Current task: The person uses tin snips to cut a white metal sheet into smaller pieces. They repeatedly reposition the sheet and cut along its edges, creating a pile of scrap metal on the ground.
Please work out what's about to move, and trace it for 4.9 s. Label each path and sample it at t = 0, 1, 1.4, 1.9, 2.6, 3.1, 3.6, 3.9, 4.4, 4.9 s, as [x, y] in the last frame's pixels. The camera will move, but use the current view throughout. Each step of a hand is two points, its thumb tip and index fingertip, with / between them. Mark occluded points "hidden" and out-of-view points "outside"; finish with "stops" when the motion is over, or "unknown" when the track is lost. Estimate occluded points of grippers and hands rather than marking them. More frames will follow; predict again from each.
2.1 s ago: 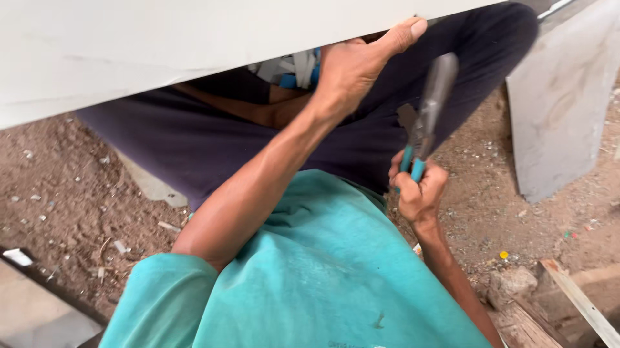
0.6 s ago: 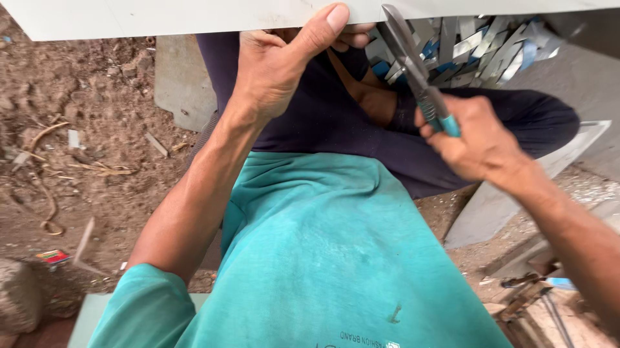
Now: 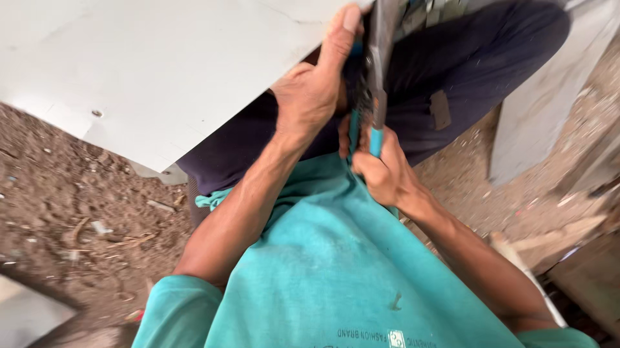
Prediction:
white metal sheet: [160, 63] [158, 46] outside [355, 11] outside outside outside outside outside outside
tin snips with teal handles: [373, 82] [402, 175] [508, 189] [508, 189] [508, 189] [508, 189] [508, 189] [508, 189] [444, 183] [530, 177]
small dark notched metal gauge: [440, 110] [440, 110] [449, 105] [531, 107] hidden hidden hidden hidden [465, 139] [465, 139]
left hand: [350, 22]/[351, 11] [405, 56]/[368, 13] [232, 103]/[125, 41] [368, 75]/[356, 80] [431, 55]/[418, 87] [435, 51]/[412, 83] [447, 49]/[431, 79] [446, 47]/[430, 73] outside/[379, 16] [523, 90]/[508, 85]
right hand: [359, 160]/[344, 138] [417, 206]/[418, 190] [453, 118]/[475, 105] [543, 112]/[561, 103] [471, 95]/[468, 104] unknown

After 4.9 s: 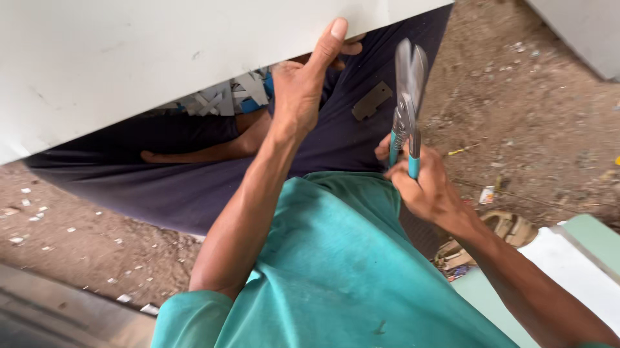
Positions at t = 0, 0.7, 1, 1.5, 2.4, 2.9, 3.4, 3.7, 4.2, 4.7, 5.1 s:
white metal sheet: [165, 53] [189, 62] [192, 75] [98, 98] [60, 112] [46, 101] [46, 104] [24, 122] [53, 112] [27, 147] [42, 137]
tin snips with teal handles: [407, 111] [384, 90] [368, 101] [241, 161] [135, 140] [79, 146] [50, 145] [127, 155] [231, 112] [130, 118] [85, 97]
left hand: [340, 33]/[346, 28] [352, 53]/[350, 46] [351, 46]/[351, 45] [50, 152]/[53, 155] [83, 153]/[91, 149] [85, 152]/[90, 149] [94, 156]/[103, 157] [44, 175]/[15, 178] [72, 164]/[76, 142] [27, 161]/[44, 153] [26, 162]/[33, 147]
right hand: [404, 172]/[386, 155] [380, 156]/[370, 151] [374, 174]/[358, 162] [327, 157]/[314, 148] [231, 143]/[228, 142] [186, 144]/[189, 141] [168, 137]/[175, 134] [223, 143]/[224, 140] [304, 116]/[297, 118] [237, 95]/[217, 91] [182, 66]/[174, 67]

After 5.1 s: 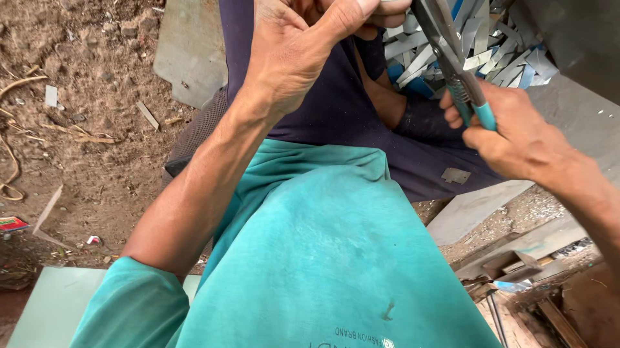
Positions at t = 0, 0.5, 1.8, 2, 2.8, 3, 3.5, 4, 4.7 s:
white metal sheet: [413, 30] [411, 33] [546, 131] [530, 114] [478, 96] [474, 89] outside outside outside
tin snips with teal handles: [453, 63] [430, 82] [388, 169] [392, 159] [410, 118] [406, 109] [351, 144] [343, 143] [338, 147]
left hand: [365, 1]/outside outside [551, 186]/[543, 183] [550, 174]/[546, 172] [461, 97]/[459, 82] [455, 92]/[456, 77] [496, 87]/[477, 31] [534, 96]/[554, 74] outside
right hand: [472, 133]/[450, 104] [493, 154]/[472, 136] [459, 223]/[457, 203] [445, 204]/[444, 190] [450, 189]/[443, 177] [446, 182]/[438, 177] [396, 231]/[401, 214] [378, 214]/[377, 202] outside

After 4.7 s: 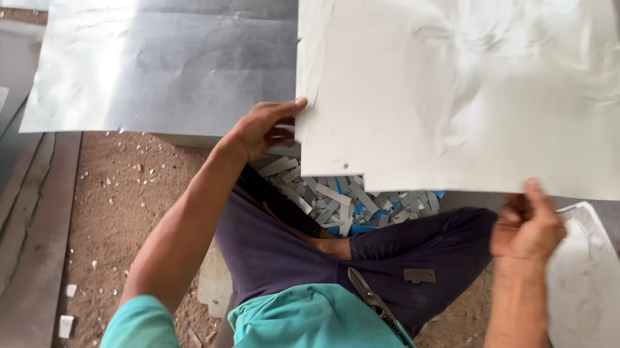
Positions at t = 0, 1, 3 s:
small dark notched metal gauge: [419, 276] [419, 276] [531, 266]
silver galvanized metal sheet: [165, 70] [165, 70] [438, 196]
left hand: [300, 103]/[303, 120] [244, 149]/[257, 155] [430, 256]/[495, 221]
right hand: [530, 183]/[531, 189] outside [532, 269]/[539, 263]

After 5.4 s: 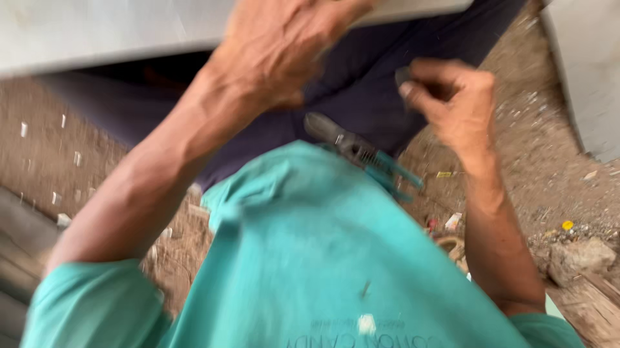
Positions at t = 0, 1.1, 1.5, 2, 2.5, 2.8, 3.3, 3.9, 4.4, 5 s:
tin snips with teal handles: [360, 153] [259, 130] [359, 181] [308, 135] [444, 97] [363, 81] [305, 48] [334, 31] [345, 52] [347, 39]
small dark notched metal gauge: [404, 82] [401, 57] stops
silver galvanized metal sheet: hidden [2, 77] [2, 77] [2, 77] [155, 13] [101, 92] [112, 96] [149, 68] outside outside
right hand: [416, 77]/[442, 60] [316, 212]/[341, 207] [347, 179]/[344, 144] [347, 203]/[319, 173] [366, 136]/[355, 123] [374, 127]/[352, 111] [337, 88]/[323, 75] [374, 59]/[372, 62] [346, 131]/[322, 99] [334, 101]/[322, 87]

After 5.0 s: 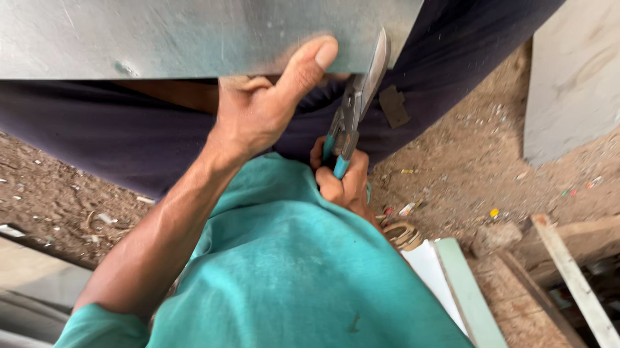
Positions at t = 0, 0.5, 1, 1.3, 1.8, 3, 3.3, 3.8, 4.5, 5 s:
tin snips with teal handles: [354, 108] [346, 93] [391, 66] [397, 115] [379, 102] [364, 57] [352, 59] [350, 51] [383, 134] [384, 143]
silver galvanized metal sheet: [208, 37] [153, 39] [138, 17] [112, 7] [166, 10] [177, 74] [183, 81] [181, 82] [81, 72] [98, 25]
left hand: [324, 62]/[326, 46] [299, 77]/[309, 66] [255, 85]/[259, 70] [361, 44]/[374, 25] [396, 56]/[400, 58] [231, 75]/[218, 54] [237, 77]/[226, 60] [245, 84]/[236, 71] [304, 76]/[285, 44] [325, 23]/outside
right hand: [324, 168]/[313, 147] [314, 148]/[307, 129] [361, 132]/[363, 120] [350, 175]/[338, 127] [337, 161]/[328, 139] [418, 114]/[391, 82] [400, 107]/[386, 89] [401, 92]/[399, 81] [362, 190]/[361, 186] [358, 193]/[361, 191]

